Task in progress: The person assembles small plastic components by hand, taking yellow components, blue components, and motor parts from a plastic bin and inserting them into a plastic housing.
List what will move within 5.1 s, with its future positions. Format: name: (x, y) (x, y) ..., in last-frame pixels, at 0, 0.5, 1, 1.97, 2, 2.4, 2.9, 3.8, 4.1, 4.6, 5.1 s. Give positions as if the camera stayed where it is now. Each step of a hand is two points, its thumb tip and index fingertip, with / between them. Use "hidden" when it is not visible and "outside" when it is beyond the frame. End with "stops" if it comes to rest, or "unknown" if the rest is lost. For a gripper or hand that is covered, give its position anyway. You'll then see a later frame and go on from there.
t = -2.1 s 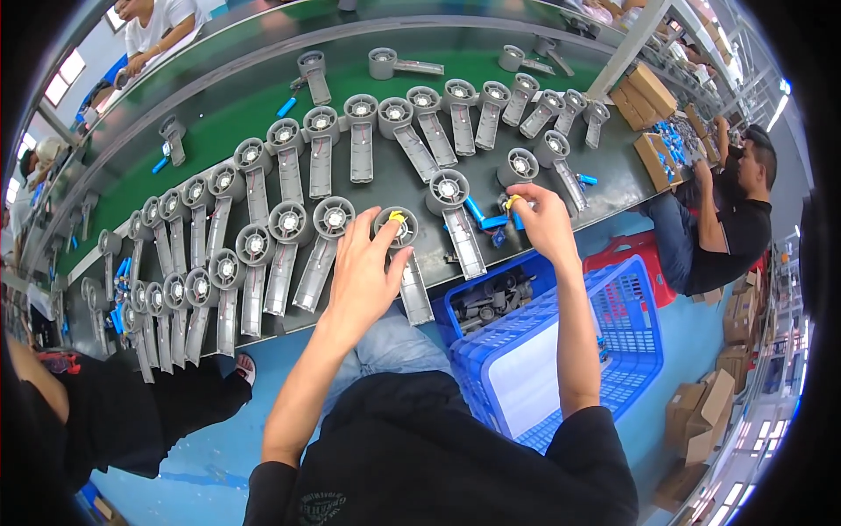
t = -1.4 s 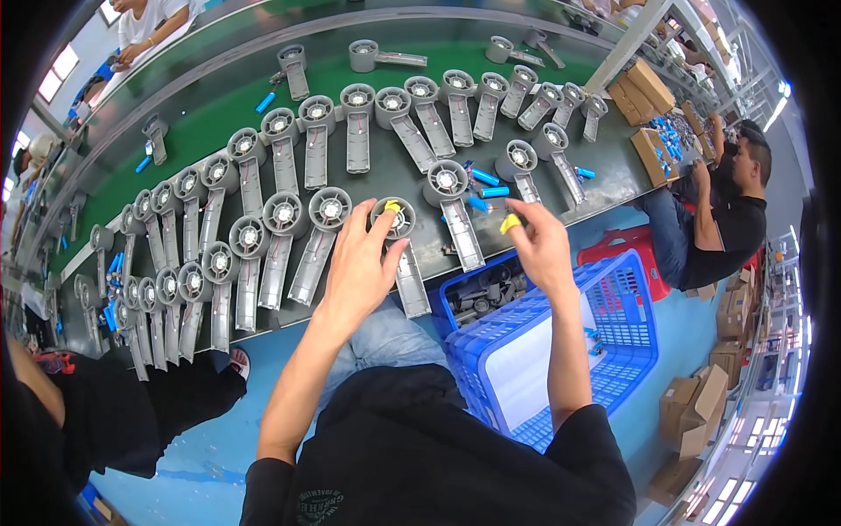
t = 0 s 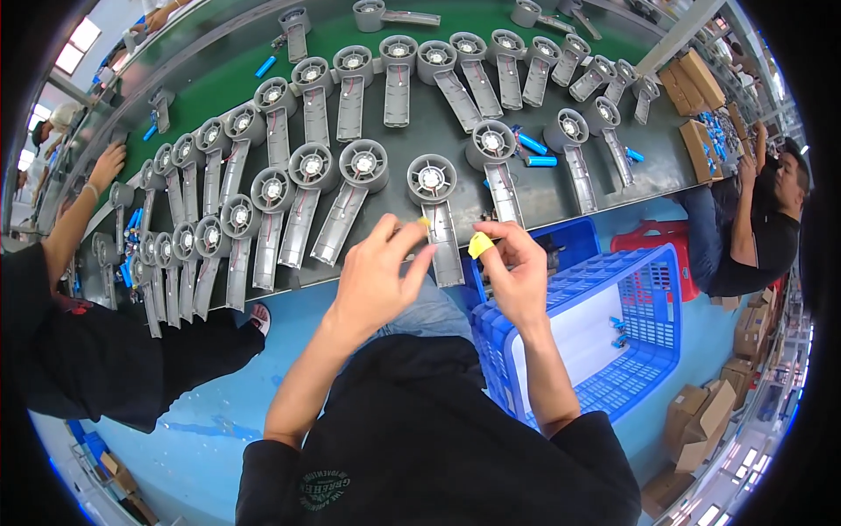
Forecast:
blue battery with wired circuit board: (415, 237) (418, 226) (407, 220) (399, 217) (400, 217) (397, 216) (403, 231) (406, 231) stops
left hand: (427, 245)/(423, 237) (422, 234)/(418, 225) (409, 224)/(412, 205) (412, 223)/(412, 218) (412, 222)/(412, 218) (404, 222)/(405, 212) (403, 235)/(401, 215) (406, 236)/(408, 220) stops
right hand: (481, 245)/(473, 228) (450, 237)/(440, 215) (430, 232)/(429, 215) (426, 233)/(427, 218) (426, 233)/(426, 219) (426, 229)/(424, 213) (428, 232)/(430, 215) stops

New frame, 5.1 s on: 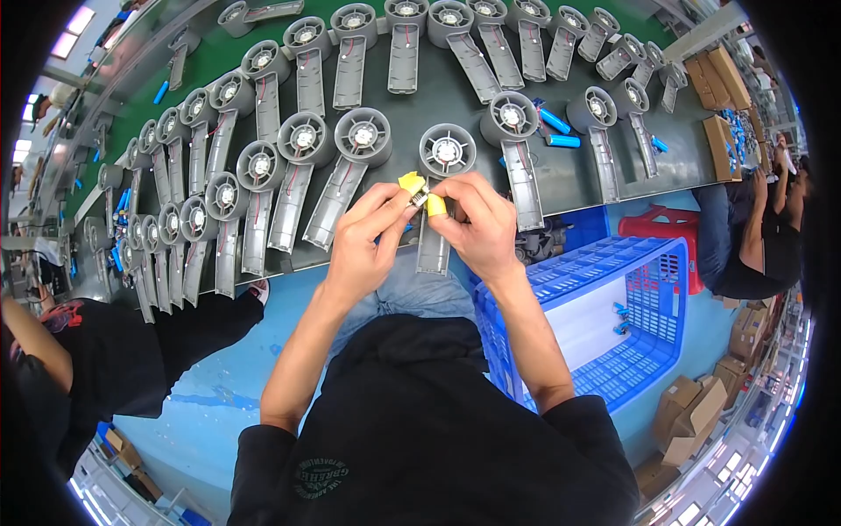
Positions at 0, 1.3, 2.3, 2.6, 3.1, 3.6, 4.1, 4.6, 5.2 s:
gray plastic fan housing: (442, 187) (442, 187) outside (224, 2) stops
gray plastic fan housing: (252, 16) (252, 16) (252, 16) (223, 48) (182, 63) (441, 194) (440, 195) (440, 198) (444, 233)
blue battery with wired circuit board: (414, 206) (425, 208) outside (204, 34) stops
blue battery with wired circuit board: (562, 141) (562, 141) (562, 141) (562, 141) (562, 141) (565, 142) (567, 143) (556, 157) (548, 162)
left hand: (411, 215)/(417, 197) (413, 221)/(422, 198) outside (211, 31)/(178, 41) (186, 39)/(154, 26) (458, 186)/(437, 138) (456, 186)/(439, 134) (468, 180)/(455, 131) (525, 161)/(525, 145)
right hand: (436, 212)/(440, 195) (446, 212)/(446, 197) outside/(321, 2) (311, 5)/(325, 3) (615, 116)/(606, 104) (558, 151)/(553, 128) (587, 143)/(588, 129) (555, 171)/(551, 141) (543, 173)/(544, 153)

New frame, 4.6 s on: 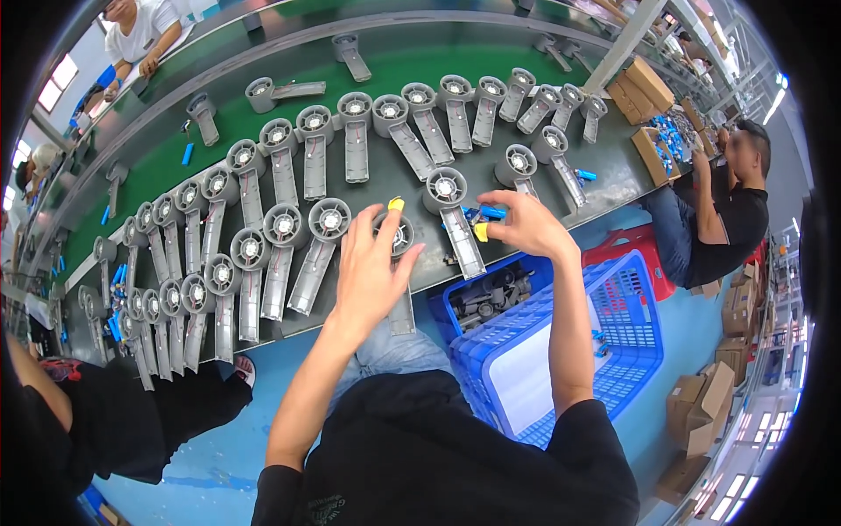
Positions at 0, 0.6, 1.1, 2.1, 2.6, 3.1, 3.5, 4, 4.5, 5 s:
gray plastic fan housing: (398, 266) (406, 294) (386, 294) (397, 256) stops
blue battery with wired circuit board: (490, 213) (484, 219) (468, 213) (444, 242) (350, 271) (361, 294) (372, 272) (372, 277) (376, 271) (380, 272)
blue battery with wired circuit board: hidden hidden hidden (469, 246) (491, 246) stops
left hand: (418, 246)/(402, 209) (464, 223)/(462, 209) (417, 247)/(410, 211) (411, 256)/(417, 219) (352, 271)/(347, 243) (405, 284)/(399, 277) (378, 273)/(377, 267) (368, 278)/(362, 256) (374, 280)/(371, 259) (377, 280)/(377, 260)
right hand: (491, 225)/(485, 200) (483, 229)/(481, 212) (475, 216)/(472, 198) (468, 225)/(451, 211) (428, 279)/(419, 258) (431, 284)/(416, 266) (397, 273)/(391, 258) stops

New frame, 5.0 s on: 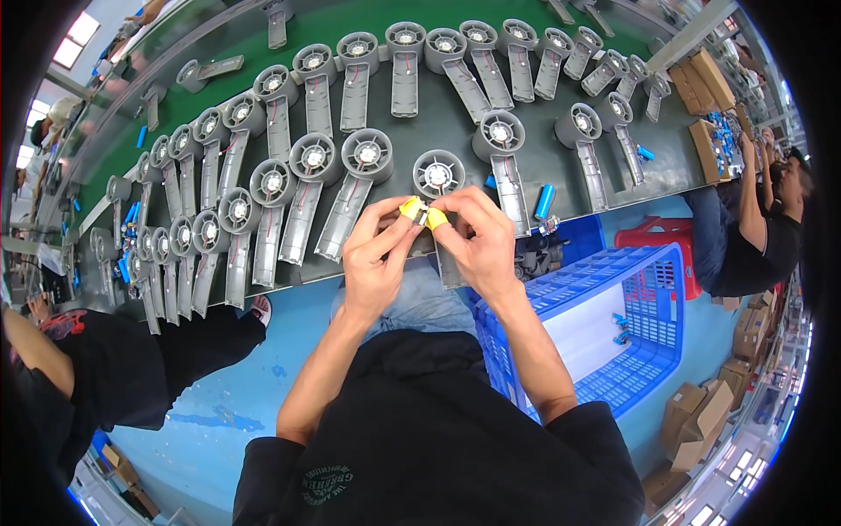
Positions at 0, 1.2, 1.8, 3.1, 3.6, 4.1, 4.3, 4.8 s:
gray plastic fan housing: (444, 208) (444, 208) (444, 208) (444, 208) (440, 210) (320, 9) (295, 7) (255, 23)
gray plastic fan housing: (276, 22) (276, 22) (276, 22) (276, 22) (276, 22) (276, 22) (276, 22) (168, 64)
blue battery with wired circuit board: (419, 220) (418, 228) (416, 230) (415, 231) (407, 223) (227, 21) (243, 18) (224, 53)
left hand: (415, 228)/(418, 205) (414, 231)/(418, 211) (413, 234)/(419, 214) (416, 233)/(421, 215) (409, 227)/(413, 204) (297, 10)/(305, 9) (279, 17)/(284, 18) (189, 81)/(177, 78)
right hand: (439, 223)/(438, 206) (438, 224)/(442, 209) (439, 227)/(438, 209) (448, 229)/(439, 211) (472, 244)/(471, 227) (360, 20)/(362, 23) (329, 19)/(334, 21) (438, 19)/(431, 17)

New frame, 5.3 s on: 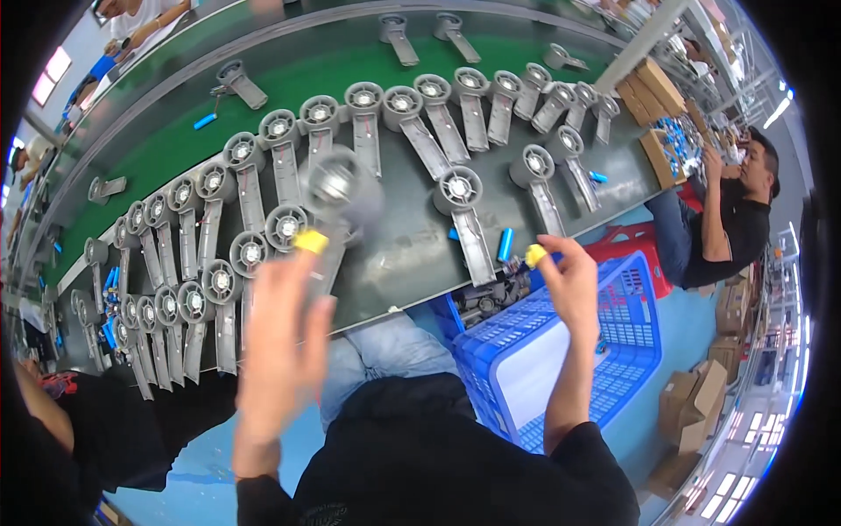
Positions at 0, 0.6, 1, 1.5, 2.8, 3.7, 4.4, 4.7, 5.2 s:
gray plastic fan housing: (334, 217) (402, 262) stops
blue battery with wired circuit board: (507, 251) (524, 259) (449, 300) (388, 285) (374, 278) (380, 273) stops
left hand: (314, 298)/(303, 249) (412, 293)/(391, 263) (444, 323)/(449, 277) (396, 291)/(393, 274) (379, 285)/(372, 267) (383, 273)/(382, 263) (380, 285)/(372, 269) stops
right hand: (540, 256)/(542, 238) (531, 270)/(539, 246) (447, 310)/(456, 280) (441, 284)/(430, 263) (397, 277)/(392, 261) (400, 280)/(400, 266) stops

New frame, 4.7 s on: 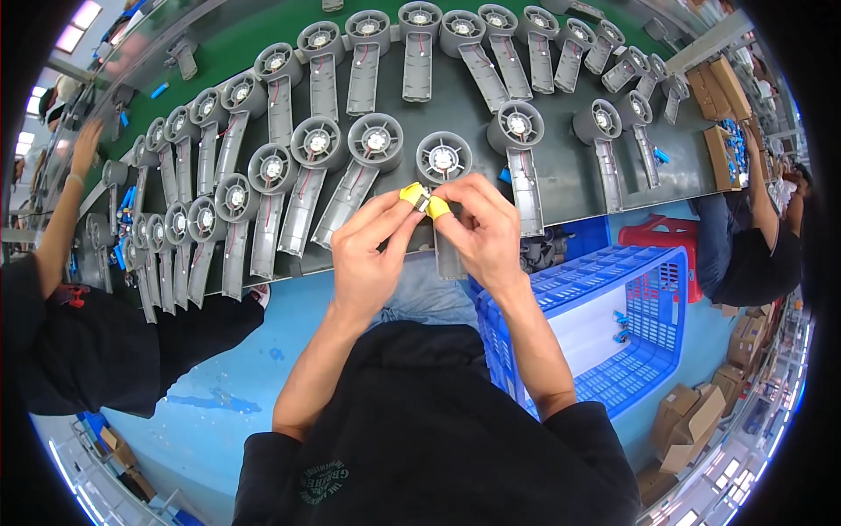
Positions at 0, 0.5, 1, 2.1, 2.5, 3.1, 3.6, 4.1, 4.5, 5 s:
gray plastic fan housing: (447, 195) (447, 195) (447, 195) (447, 195) (447, 195) (447, 195) outside outside stops
gray plastic fan housing: outside outside outside outside outside outside outside (226, 12) (192, 4) (427, 182)
blue battery with wired circuit board: (417, 208) (420, 207) (425, 209) (428, 207) (430, 211) (420, 203) outside outside stops
left hand: (416, 216)/(413, 197) (417, 219)/(415, 202) (417, 221)/(421, 204) (416, 220)/(425, 201) (415, 222)/(426, 206) (410, 217)/(417, 199) outside (260, 20)/(228, 11) (200, 39)/(171, 16) (430, 243)/(410, 180)
right hand: (439, 212)/(439, 195) (443, 215)/(445, 198) (442, 217)/(446, 199) (445, 218)/(448, 202) (449, 216)/(451, 198) (473, 230)/(478, 202) outside outside (593, 125)/(579, 133) (548, 223)/(565, 199)

